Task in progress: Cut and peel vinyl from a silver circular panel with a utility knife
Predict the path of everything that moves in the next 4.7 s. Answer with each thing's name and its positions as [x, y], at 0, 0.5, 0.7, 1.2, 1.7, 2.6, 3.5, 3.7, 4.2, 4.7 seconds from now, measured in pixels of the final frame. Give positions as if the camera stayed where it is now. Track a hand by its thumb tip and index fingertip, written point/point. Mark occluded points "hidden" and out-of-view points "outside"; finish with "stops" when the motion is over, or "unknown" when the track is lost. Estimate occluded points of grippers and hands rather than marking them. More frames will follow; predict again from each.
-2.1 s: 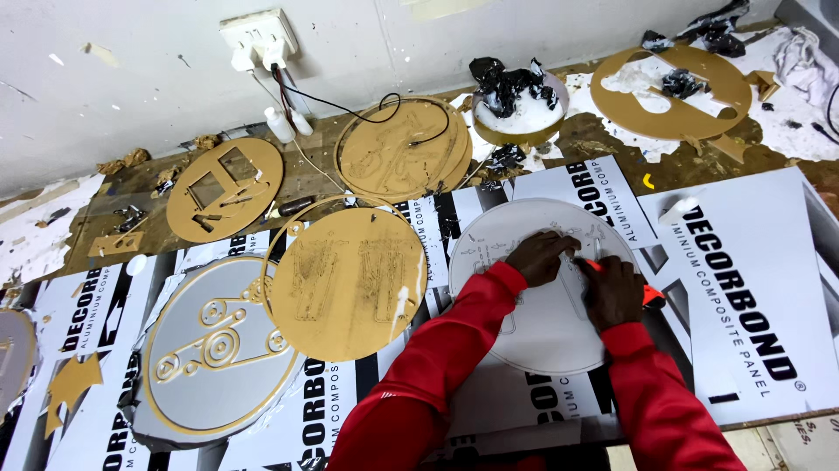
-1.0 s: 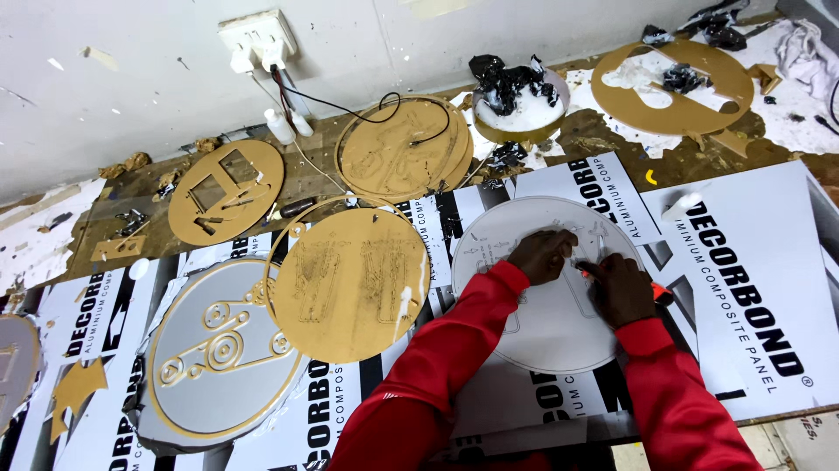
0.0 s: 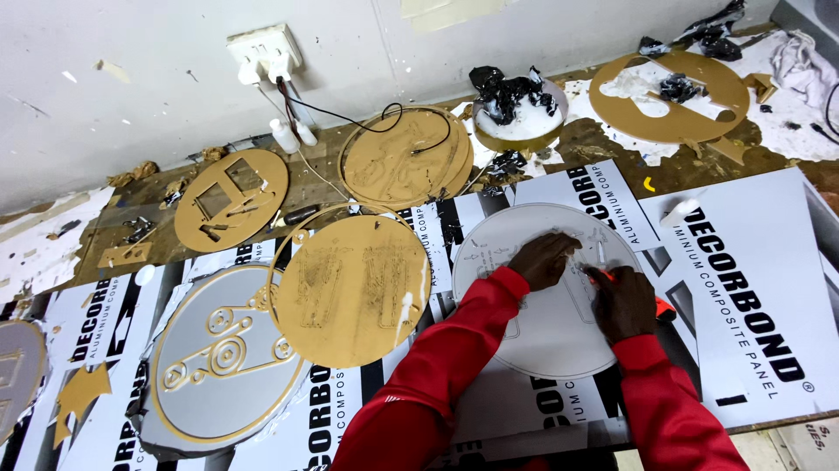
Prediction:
orange utility knife: [627, 292] [630, 293] [632, 291] [626, 289] [624, 284] [632, 297] [630, 299] [630, 295] [627, 296] [637, 308]
left hand: [564, 257]/[578, 246] [563, 262]/[583, 249] [563, 261]/[584, 247] [564, 263]/[585, 251] [570, 256]/[590, 248] [567, 260]/[587, 250] [570, 267]/[592, 262] [570, 269]/[587, 265] [571, 253]/[581, 248] [571, 262]/[584, 259]

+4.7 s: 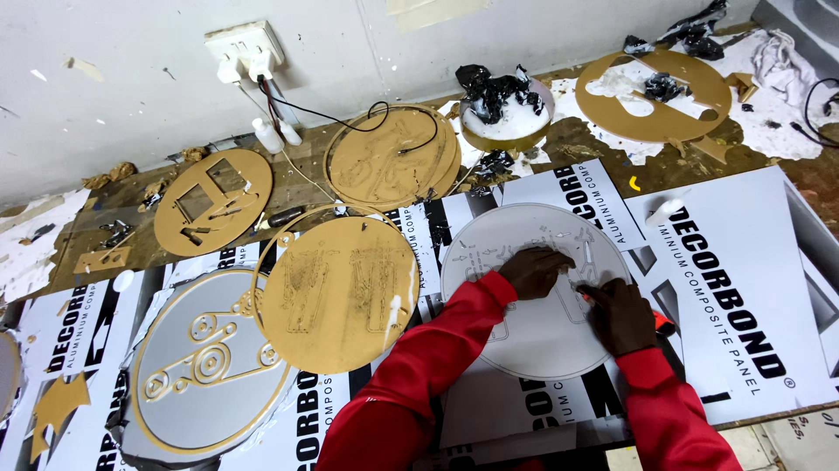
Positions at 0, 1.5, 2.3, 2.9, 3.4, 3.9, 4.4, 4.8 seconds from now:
left hand: [559, 267]/[571, 264] [566, 274]/[578, 269] [562, 281]/[582, 275] [561, 285]/[585, 280] [566, 292]/[584, 282] [567, 288]/[588, 281] [554, 258]/[567, 243] [565, 272]/[580, 269]
right hand: [588, 308]/[588, 287] [589, 310]/[592, 287] [596, 317]/[590, 299] [596, 319]/[590, 299] [594, 319]/[585, 296] [595, 316]/[586, 291] [587, 304]/[586, 283] [604, 319]/[596, 299]

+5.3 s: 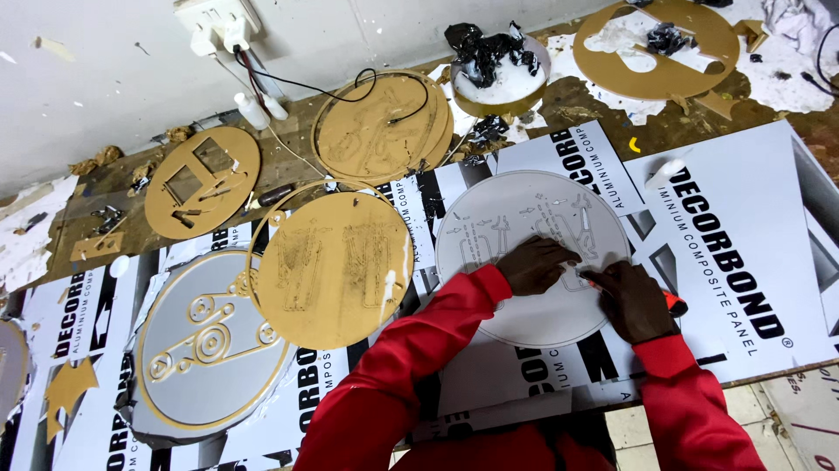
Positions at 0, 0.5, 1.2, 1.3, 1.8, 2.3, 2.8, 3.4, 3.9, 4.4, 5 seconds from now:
orange utility knife: [632, 292] [631, 291] [624, 292] [623, 293] [633, 303] [636, 301] [632, 298] [640, 310] [629, 293] [636, 294] [638, 296]
left hand: [564, 268]/[580, 257] [564, 271]/[580, 260] [568, 269]/[583, 261] [568, 267]/[583, 261] [567, 261]/[581, 249] [567, 266]/[585, 261] [564, 270]/[589, 264] [564, 271]/[585, 264] [570, 274]/[582, 259] [562, 252]/[572, 238] [573, 256]/[559, 224]
right hand: [601, 295]/[588, 274] [601, 296]/[585, 274] [596, 295]/[579, 275] [594, 299]/[578, 280] [598, 304]/[584, 278] [601, 303]/[589, 282] [597, 304]/[592, 283] [612, 313]/[590, 282] [599, 287]/[596, 264] [605, 291]/[596, 267] [607, 290]/[600, 266]

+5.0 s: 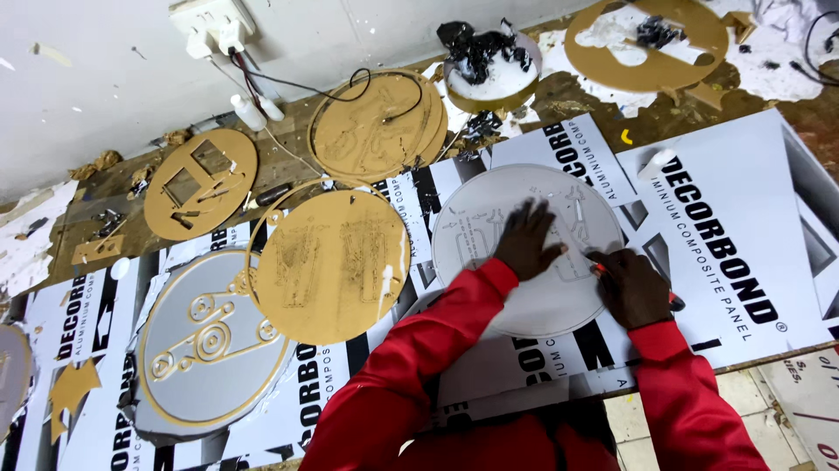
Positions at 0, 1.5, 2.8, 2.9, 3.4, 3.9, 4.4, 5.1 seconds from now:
left hand: [567, 246]/[552, 215] [552, 248]/[569, 234] [561, 250]/[578, 234] [562, 260]/[587, 245] [540, 211]/[553, 189] [565, 269]/[578, 253] [562, 274]/[579, 258] [563, 278]/[585, 262]
right hand: [601, 279]/[593, 256] [604, 269]/[604, 241] [602, 264]/[612, 237] [600, 266]/[610, 238] [601, 270]/[610, 239] [603, 287]/[590, 258] [605, 296]/[587, 273] [610, 299]/[585, 275]

